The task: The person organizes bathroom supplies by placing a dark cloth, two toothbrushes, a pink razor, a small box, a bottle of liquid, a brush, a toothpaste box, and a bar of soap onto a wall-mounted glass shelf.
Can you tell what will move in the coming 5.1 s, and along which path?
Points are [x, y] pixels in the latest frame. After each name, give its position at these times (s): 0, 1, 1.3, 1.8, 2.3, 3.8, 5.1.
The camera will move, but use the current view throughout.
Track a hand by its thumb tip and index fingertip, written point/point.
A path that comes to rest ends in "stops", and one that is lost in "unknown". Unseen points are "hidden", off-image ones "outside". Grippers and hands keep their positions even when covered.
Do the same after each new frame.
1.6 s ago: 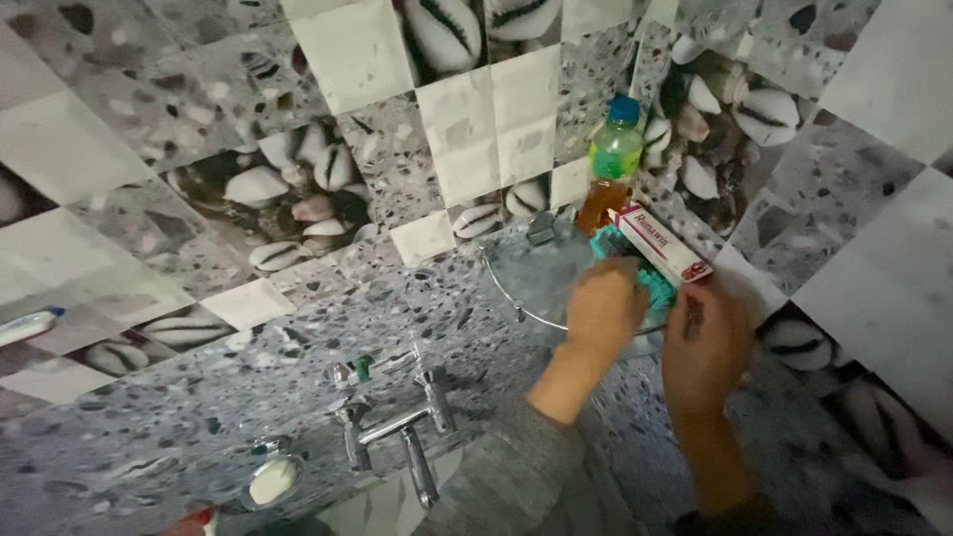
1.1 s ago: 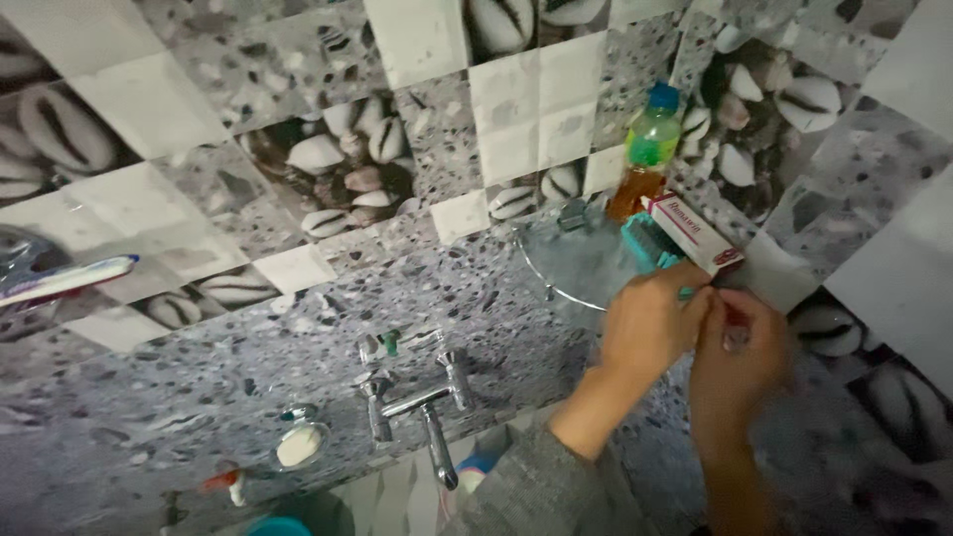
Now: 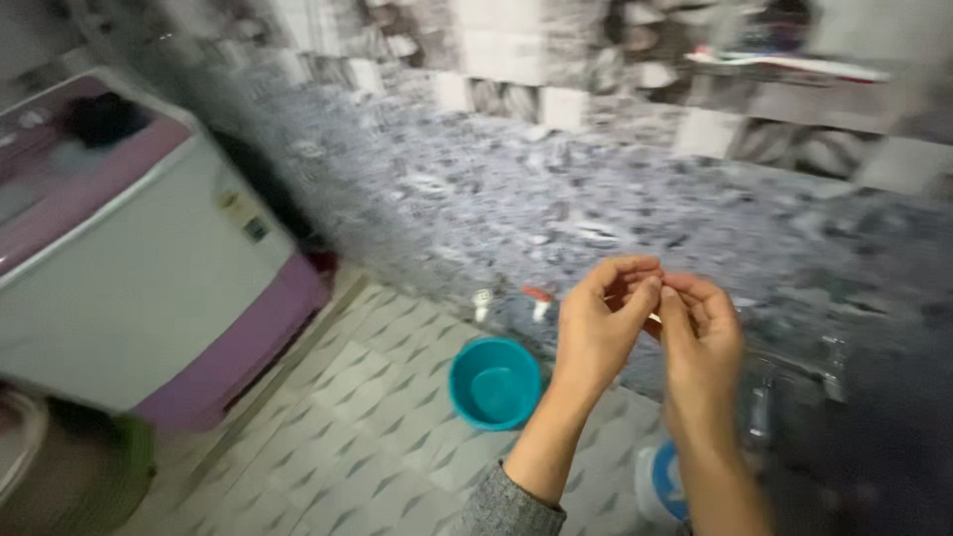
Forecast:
brown scrub brush with loop handle: hidden outside outside outside outside outside [231, 192]
left hand: [652, 280]/[652, 259] [266, 289]/[255, 281] [207, 280]/[201, 273] [50, 268]/[48, 264] outside outside/[2, 224] [252, 227]/[264, 210]
right hand: [671, 292]/[666, 281] [290, 264]/[285, 257] [219, 258]/[213, 252] [76, 257]/[72, 254] outside [44, 226]/[70, 222] [264, 237]/[269, 216]

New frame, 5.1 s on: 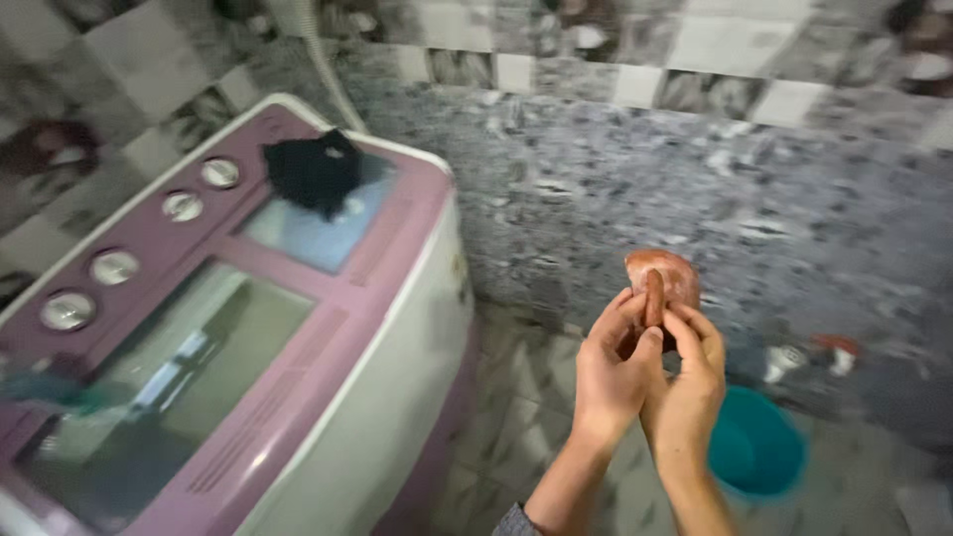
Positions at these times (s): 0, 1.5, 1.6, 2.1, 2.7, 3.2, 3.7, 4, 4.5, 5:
brown scrub brush with loop handle: [661, 290] outside outside outside outside hidden hidden hidden hidden hidden
left hand: [653, 333]/[656, 304] outside outside outside outside outside unknown
right hand: [649, 341]/[662, 311] outside outside outside outside outside unknown

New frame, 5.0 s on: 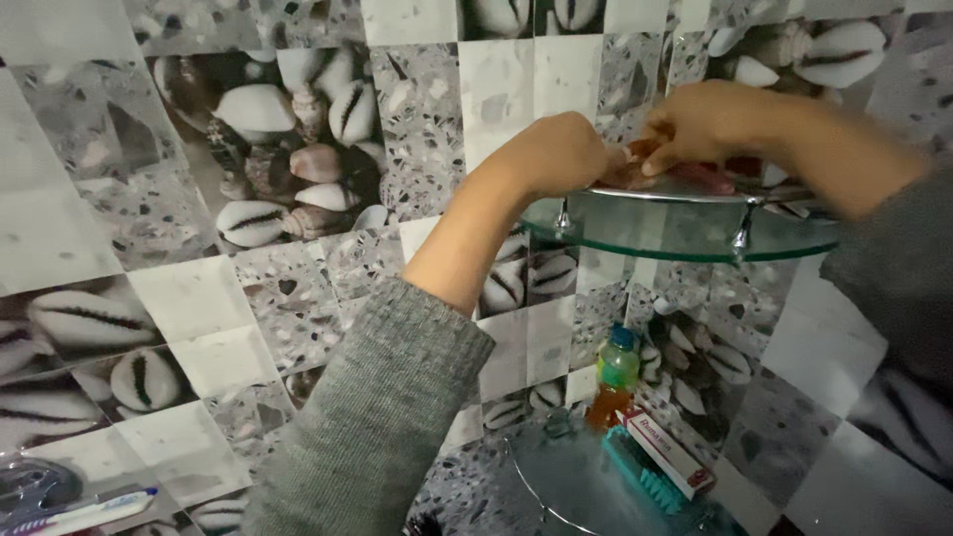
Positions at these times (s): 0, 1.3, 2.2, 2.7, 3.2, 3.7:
brown scrub brush with loop handle: [640, 161] [586, 237] hidden hidden hidden hidden
left hand: [625, 154]/[584, 169] [528, 500]/[524, 480] unknown
right hand: [651, 174]/[663, 149] [543, 459]/[539, 437] unknown

